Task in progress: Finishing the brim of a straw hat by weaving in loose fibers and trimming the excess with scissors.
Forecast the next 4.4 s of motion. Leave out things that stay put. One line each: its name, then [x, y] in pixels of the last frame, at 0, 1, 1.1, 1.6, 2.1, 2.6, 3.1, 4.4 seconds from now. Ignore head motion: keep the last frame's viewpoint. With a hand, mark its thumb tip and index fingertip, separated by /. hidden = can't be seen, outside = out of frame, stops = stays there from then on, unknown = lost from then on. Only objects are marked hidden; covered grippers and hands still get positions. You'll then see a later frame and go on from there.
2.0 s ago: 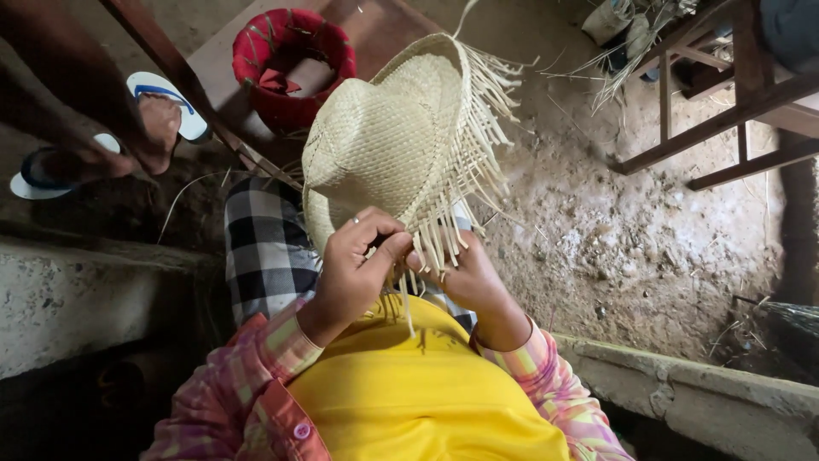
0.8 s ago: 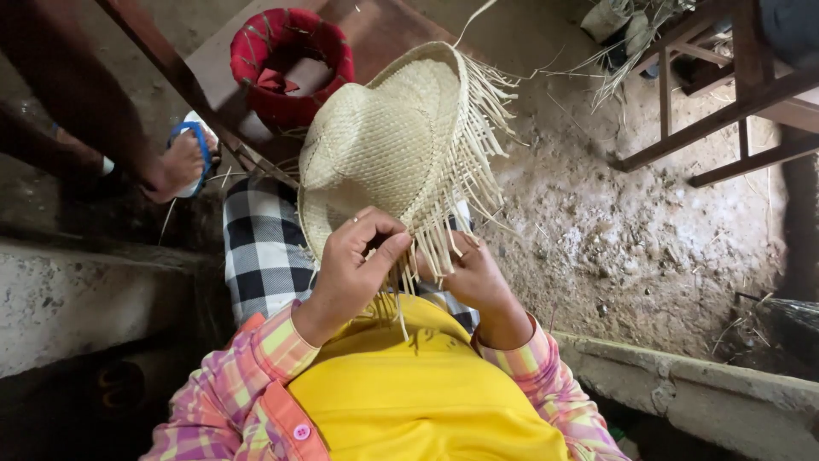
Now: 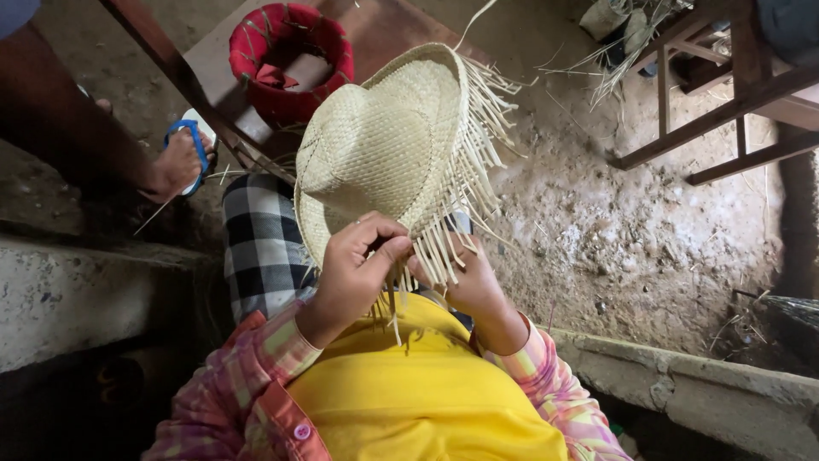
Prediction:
right hand: [405, 260]/[414, 262] [406, 266]/[406, 257] [411, 264]/[415, 255] [405, 267]/[410, 270] [431, 251]/[424, 239] [416, 258]/[422, 232] [423, 255]/[415, 249] [440, 278]/[429, 263]

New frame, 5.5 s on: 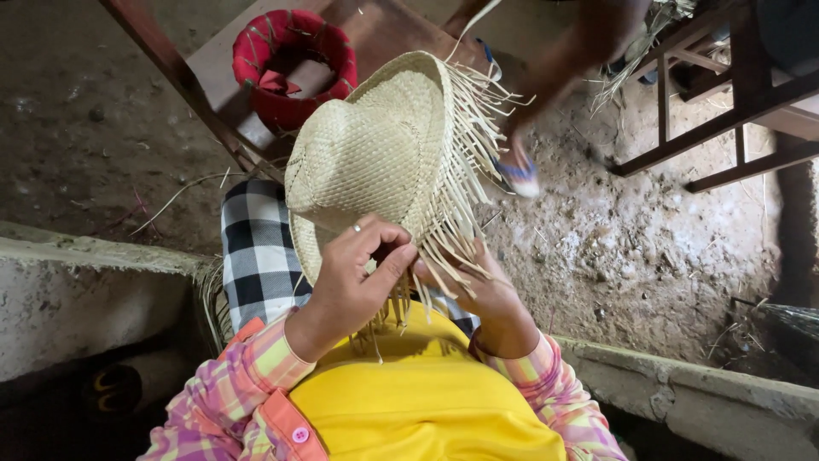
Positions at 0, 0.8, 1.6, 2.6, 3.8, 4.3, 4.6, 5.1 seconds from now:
woven straw hat: [374, 164] [373, 167] [371, 164] [366, 137] [374, 153] [376, 153] [365, 153] [374, 161]
left hand: [413, 244]/[412, 254] [409, 242]/[408, 250] [396, 229]/[398, 241] [407, 261]/[407, 263] [399, 250]/[401, 261] [400, 243]/[400, 253] [395, 244]/[395, 256] [404, 249]/[401, 249]
right hand: [413, 282]/[420, 277] [408, 276]/[428, 277] [399, 260]/[432, 270] [407, 281]/[404, 276] [415, 273]/[411, 254] [402, 272]/[409, 255] [395, 277]/[398, 265] [413, 269]/[415, 262]

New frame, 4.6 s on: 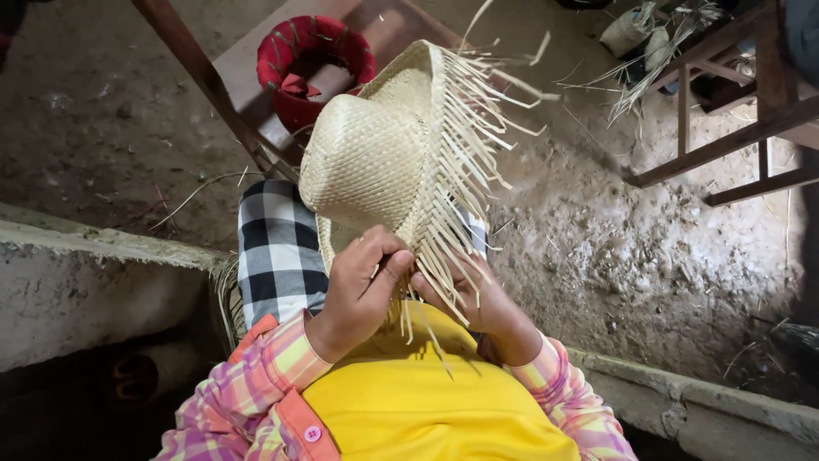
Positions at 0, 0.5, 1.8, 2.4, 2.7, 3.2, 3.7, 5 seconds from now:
woven straw hat: [381, 159] [390, 166] [389, 166] [391, 166] [391, 166] [385, 160] [390, 168] [380, 176]
left hand: [408, 249]/[407, 261] [416, 254]/[413, 254] [404, 237]/[406, 247] [404, 242]/[408, 250] [409, 244]/[410, 253] [399, 246]/[405, 238] [408, 259]/[412, 248] [415, 255]/[420, 257]
right hand: [406, 281]/[410, 269] [424, 274]/[426, 267] [446, 228]/[451, 228] [434, 237]/[447, 226] [458, 235]/[465, 221] [428, 284]/[444, 289] [417, 262]/[421, 261] [411, 295]/[418, 278]

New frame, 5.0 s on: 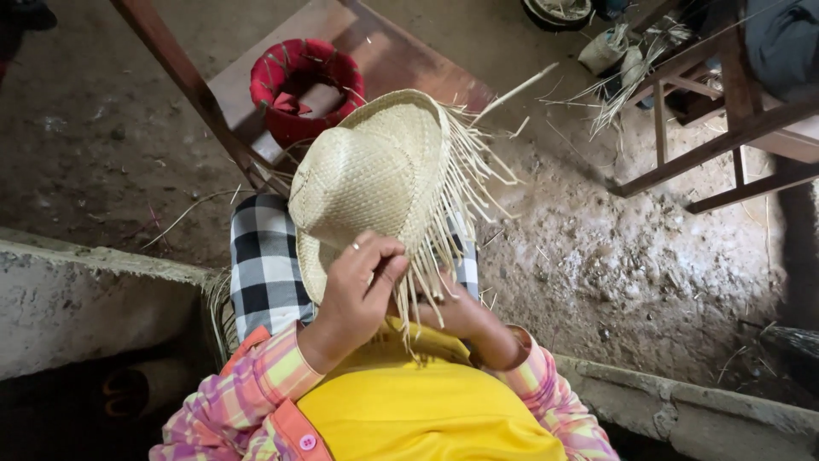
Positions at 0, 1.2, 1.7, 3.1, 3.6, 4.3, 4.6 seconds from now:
woven straw hat: [371, 186] [370, 169] [396, 165] stops
yellow-handled scissors: [118, 391] [118, 391] hidden hidden hidden [75, 420] [219, 301]
left hand: [407, 258]/[411, 259] [403, 271]/[396, 269] [149, 311]/[157, 286] [128, 404]/[135, 408] [108, 392]/[103, 408] [74, 449]/[75, 439] [217, 328]/[229, 310]
right hand: [405, 303]/[411, 286] [516, 184]/[498, 166] [484, 206]/[487, 176] [496, 243]/[489, 242] [486, 246]/[479, 244] [518, 229]/[517, 224] [429, 222]/[447, 171]

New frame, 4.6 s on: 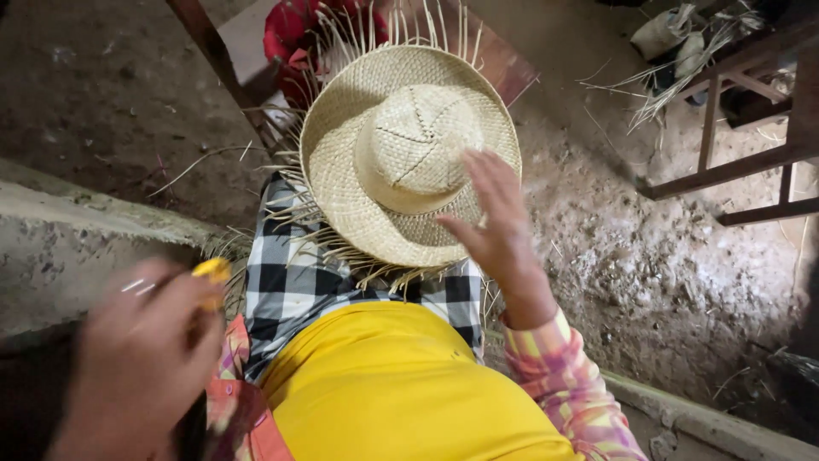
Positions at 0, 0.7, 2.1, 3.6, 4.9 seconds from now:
woven straw hat: [411, 154] [399, 144] [397, 141] [413, 127] [420, 147]
yellow-handled scissors: [205, 278] hidden [425, 236] [462, 170] [461, 146]
left hand: [200, 307]/[214, 290] [328, 182]/[334, 177] [391, 259]/[394, 251] [345, 156]/[318, 96] [315, 210]/[309, 199]
right hand: [441, 216]/[469, 162] [420, 184]/[420, 150] [455, 227]/[435, 232] [468, 157]/[474, 134] [470, 118]/[464, 106]

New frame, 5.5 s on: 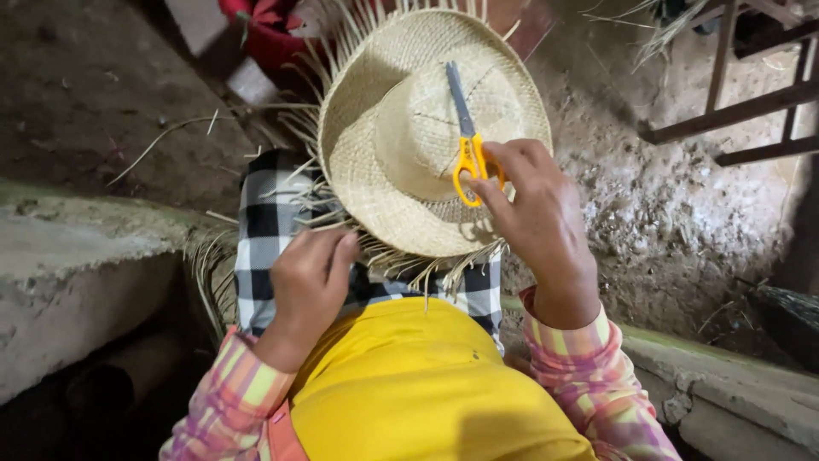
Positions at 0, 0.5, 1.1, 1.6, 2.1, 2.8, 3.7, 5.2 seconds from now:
woven straw hat: [433, 133] [433, 133] [441, 125] [430, 113] [421, 124] [434, 123] [429, 128] [384, 156]
yellow-handled scissors: [468, 138] [465, 142] [453, 158] [426, 203] [459, 234] [419, 265] [406, 270] [378, 288]
left hand: [355, 238]/[355, 235] [345, 230]/[352, 219] [364, 213]/[359, 213] [348, 200]/[351, 195] [331, 175]/[341, 178] [346, 191]/[337, 193] [344, 202]/[349, 202] [282, 189]/[271, 190]
right hand: [472, 183]/[483, 149] [484, 182]/[478, 148] [454, 191]/[464, 156] [440, 234]/[431, 198] [465, 274]/[457, 227] [417, 303]/[421, 256] [414, 300]/[402, 263] [386, 315]/[374, 269]

